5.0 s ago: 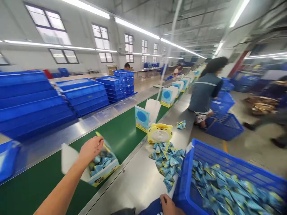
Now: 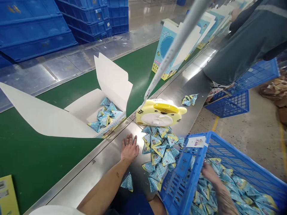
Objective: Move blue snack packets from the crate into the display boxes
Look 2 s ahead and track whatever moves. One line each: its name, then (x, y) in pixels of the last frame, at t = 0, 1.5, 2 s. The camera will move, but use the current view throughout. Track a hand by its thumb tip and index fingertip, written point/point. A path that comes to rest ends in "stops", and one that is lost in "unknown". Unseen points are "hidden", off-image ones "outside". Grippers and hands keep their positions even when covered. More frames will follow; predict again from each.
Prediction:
right hand: (207, 157)/(210, 159) (200, 163)/(200, 158) unknown

